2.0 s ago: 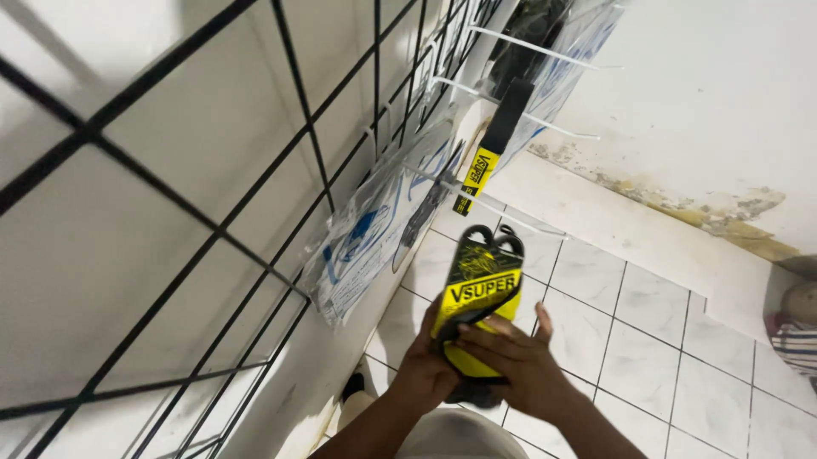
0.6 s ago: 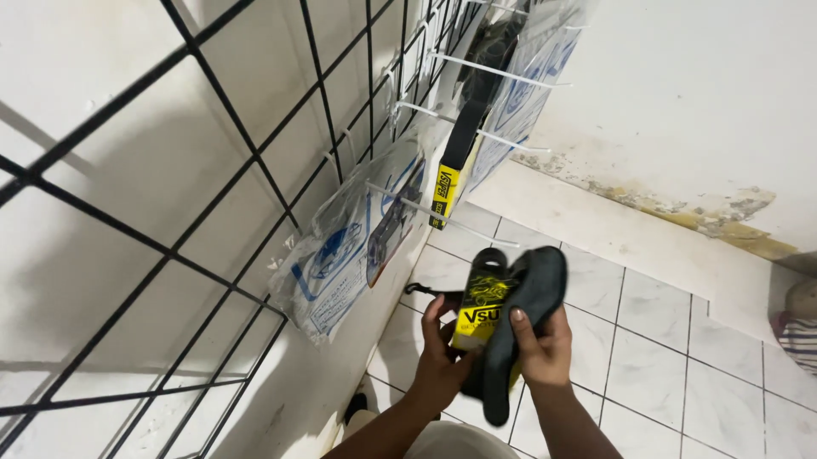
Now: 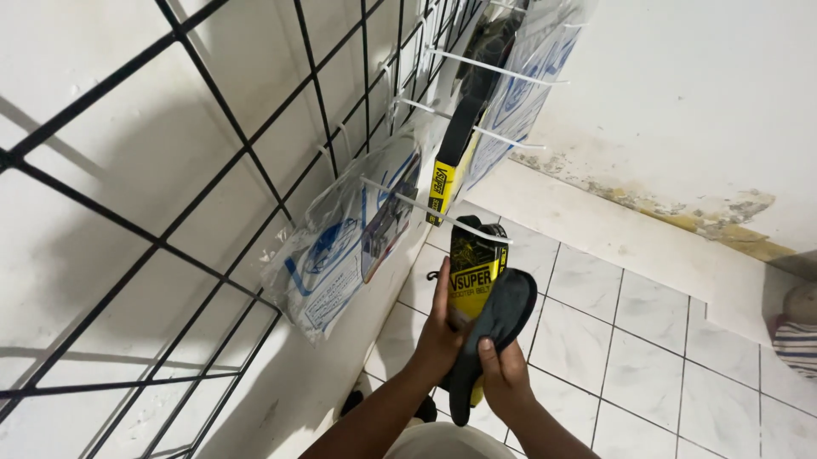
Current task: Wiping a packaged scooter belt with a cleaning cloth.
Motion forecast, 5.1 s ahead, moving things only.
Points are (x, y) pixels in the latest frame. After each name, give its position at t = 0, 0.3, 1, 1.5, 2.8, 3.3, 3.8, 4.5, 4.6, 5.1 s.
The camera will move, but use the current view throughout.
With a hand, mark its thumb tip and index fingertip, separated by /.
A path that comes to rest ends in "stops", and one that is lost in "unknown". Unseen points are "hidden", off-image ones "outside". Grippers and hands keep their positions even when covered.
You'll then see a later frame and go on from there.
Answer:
scooter belt in yellow and black sleeve: (472, 288) (479, 305) (469, 299) (458, 320) (465, 276) (463, 300) (461, 302) (456, 316) (457, 313) (469, 312)
yellow and grey cleaning cloth: (498, 329) (510, 320) (486, 328) (485, 313) (463, 320) (456, 359) (458, 352) (485, 328) (491, 327) (493, 347)
left hand: (479, 329)/(448, 261) (494, 345)/(463, 277) (453, 312)/(468, 286) (437, 310)/(474, 305) (422, 309)/(457, 314) (418, 308)/(452, 304) (417, 307)/(456, 307) (476, 371)/(471, 313) (470, 362)/(469, 317) (460, 330)/(459, 306)
right hand: (485, 345)/(474, 338) (508, 315)/(507, 286) (483, 342)/(504, 290) (466, 309)/(474, 256) (441, 360)/(446, 314) (458, 410)/(441, 358) (462, 389)/(445, 343) (480, 307)/(509, 259) (490, 312)/(494, 274) (502, 333)/(508, 299)

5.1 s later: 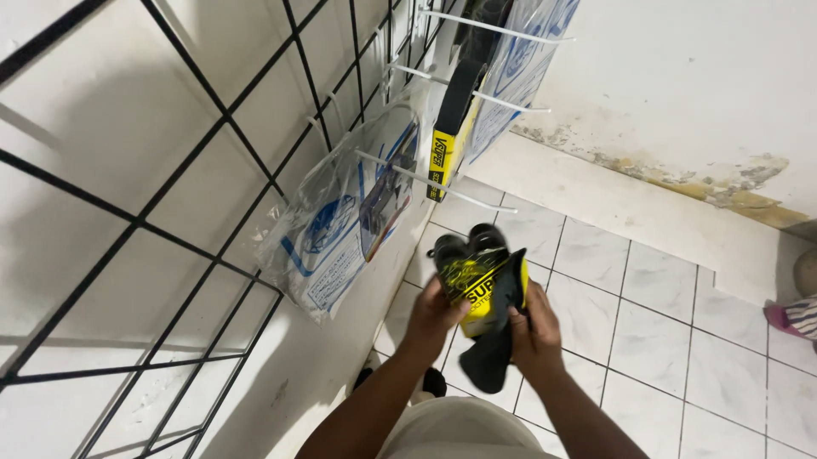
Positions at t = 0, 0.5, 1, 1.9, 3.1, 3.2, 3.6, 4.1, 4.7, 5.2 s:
scooter belt in yellow and black sleeve: (475, 291) (467, 321) (471, 349) (464, 345) (441, 324) (444, 319) (440, 339) (437, 335) hidden hidden
yellow and grey cleaning cloth: (500, 325) (512, 333) (502, 343) (483, 327) (482, 305) (496, 305) (477, 310) (469, 309) (474, 303) (475, 312)
left hand: (466, 309)/(465, 285) (455, 328)/(448, 308) (459, 353)/(458, 325) (461, 343)/(448, 328) (457, 334)/(447, 317) (455, 335)/(443, 317) (458, 345)/(450, 329) (445, 340)/(447, 311) (447, 339)/(450, 315) (446, 343)/(445, 327)
right hand: (508, 311)/(514, 277) (521, 332)/(496, 301) (513, 348)/(483, 316) (501, 329)/(469, 303) (496, 324)/(472, 305) (513, 321)/(493, 298) (472, 340)/(463, 308) (468, 335)/(463, 313) (455, 339)/(450, 304) (454, 343)/(445, 305)

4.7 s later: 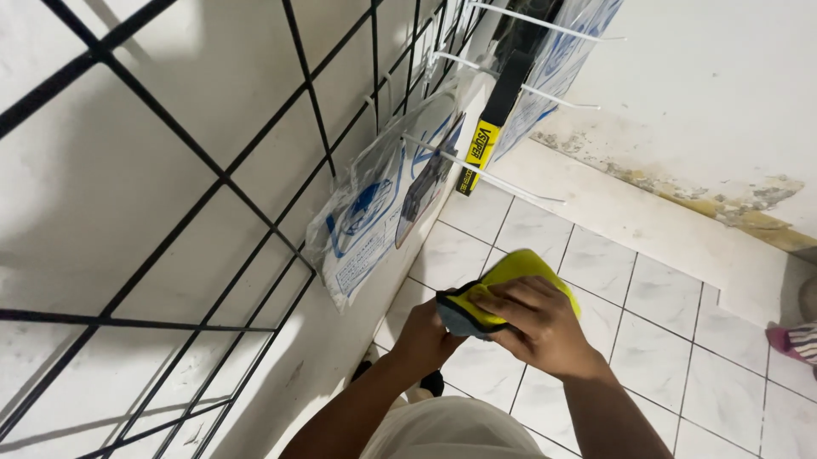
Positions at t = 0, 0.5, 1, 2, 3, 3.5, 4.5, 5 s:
scooter belt in yellow and black sleeve: hidden hidden (475, 300) (492, 310) (452, 321) (502, 293) (444, 324) (491, 309)
yellow and grey cleaning cloth: (500, 296) (502, 305) (531, 299) (544, 292) (505, 291) (538, 283) (520, 296) (536, 297)
left hand: (466, 331)/(471, 307) (464, 335)/(465, 319) (446, 312)/(440, 299) (472, 343)/(471, 303) (460, 333)/(460, 317) (474, 327)/(473, 297) (446, 333)/(463, 306) (468, 339)/(469, 303)
right hand: (479, 330)/(477, 295) (480, 334)/(473, 295) (541, 303)/(539, 285) (559, 284)/(551, 282) (496, 322)/(487, 309) (554, 277)/(550, 263) (487, 323)/(475, 310) (551, 305)/(547, 292)

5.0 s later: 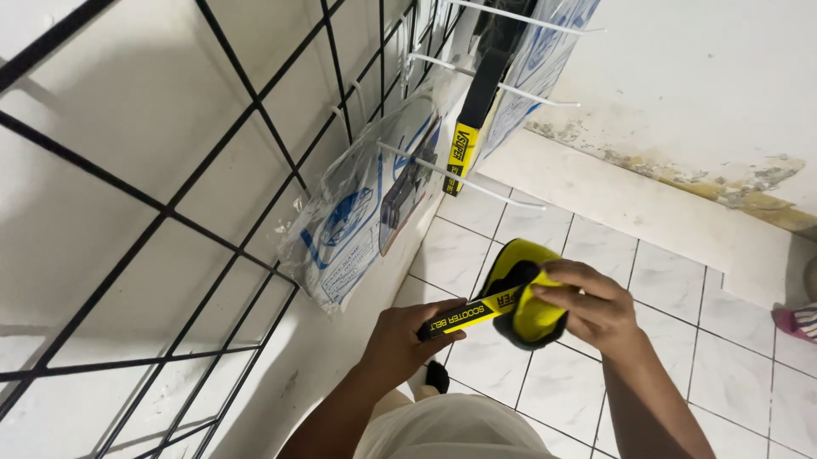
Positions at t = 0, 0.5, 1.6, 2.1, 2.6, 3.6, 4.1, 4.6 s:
scooter belt in yellow and black sleeve: (483, 310) (488, 292) (486, 305) (491, 299) (484, 289) (501, 305) (493, 310) (498, 298)
yellow and grey cleaning cloth: (529, 296) (581, 264) (540, 298) (552, 290) (545, 277) (596, 250) (532, 277) (540, 257)
left hand: (460, 341)/(461, 304) (447, 322)/(448, 289) (453, 341)/(453, 304) (453, 336)/(454, 310) (449, 324)/(451, 312) (469, 337)/(468, 320) (459, 339)/(458, 318) (463, 332)/(463, 315)
right hand: (544, 304)/(539, 290) (609, 285)/(613, 275) (552, 292)/(545, 284) (556, 282)/(556, 263) (558, 264)/(551, 257) (619, 234)/(612, 210) (527, 283)/(517, 265) (533, 262)/(526, 243)

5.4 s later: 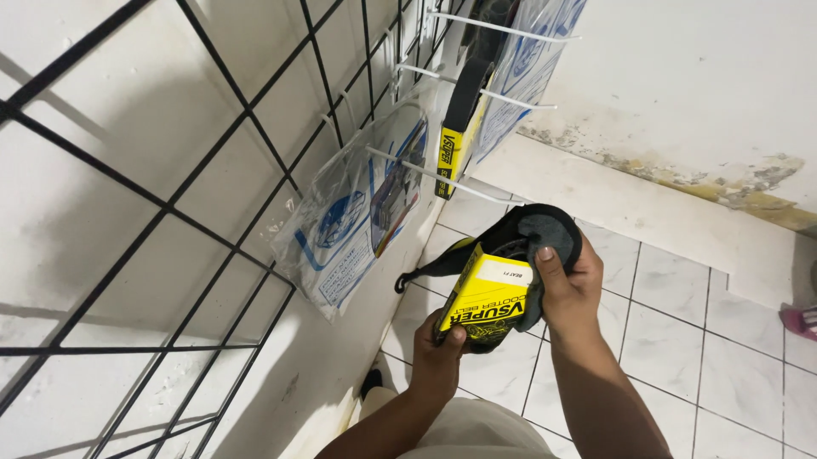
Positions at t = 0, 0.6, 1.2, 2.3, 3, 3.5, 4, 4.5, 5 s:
scooter belt in yellow and black sleeve: (492, 291) (476, 292) (484, 293) (481, 295) (483, 311) (490, 313) (486, 314) (470, 300) (467, 291)
yellow and grey cleaning cloth: (541, 249) (532, 256) (546, 269) (538, 269) (545, 268) (548, 272) (545, 287) (527, 253) (518, 273)
left hand: (459, 332)/(468, 317) (448, 329)/(457, 312) (451, 329)/(457, 314) (441, 329)/(449, 310) (446, 336)/(448, 322) (449, 342)/(452, 319) (452, 342)/(456, 318) (442, 332)/(441, 312) (444, 329)/(440, 308)
right hand: (542, 249)/(537, 235) (528, 270)/(527, 252) (549, 264)/(545, 254) (542, 244)/(532, 230) (537, 260)/(540, 257) (539, 259)/(537, 258) (532, 282)/(519, 273) (548, 276)/(547, 266) (513, 281)/(509, 259)

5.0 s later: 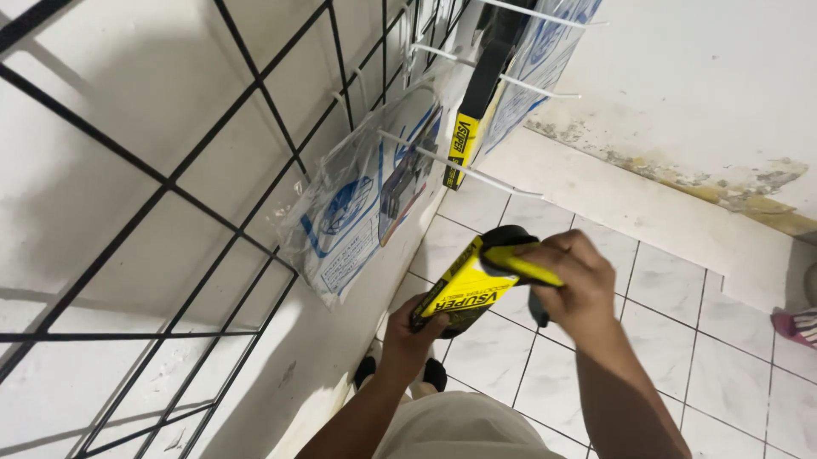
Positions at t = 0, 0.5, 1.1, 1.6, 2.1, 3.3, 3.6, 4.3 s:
scooter belt in yellow and black sleeve: (470, 284) (468, 279) (479, 290) (482, 297) (463, 280) (473, 298) (468, 292) (490, 277)
yellow and grey cleaning cloth: (526, 268) (542, 265) (534, 268) (530, 265) (537, 287) (527, 279) (528, 283) (530, 310)
left hand: (445, 321)/(441, 299) (442, 319)/(440, 300) (458, 328)/(456, 308) (463, 332)/(462, 313) (438, 322)/(435, 305) (450, 339)/(448, 317) (444, 332)/(443, 311) (460, 321)/(449, 278)
right hand: (521, 276)/(518, 253) (546, 255)/(554, 235) (523, 261)/(532, 243) (519, 268)/(506, 258) (561, 289)/(529, 258) (529, 281)/(511, 260) (529, 286)/(519, 254) (525, 273)/(524, 262)

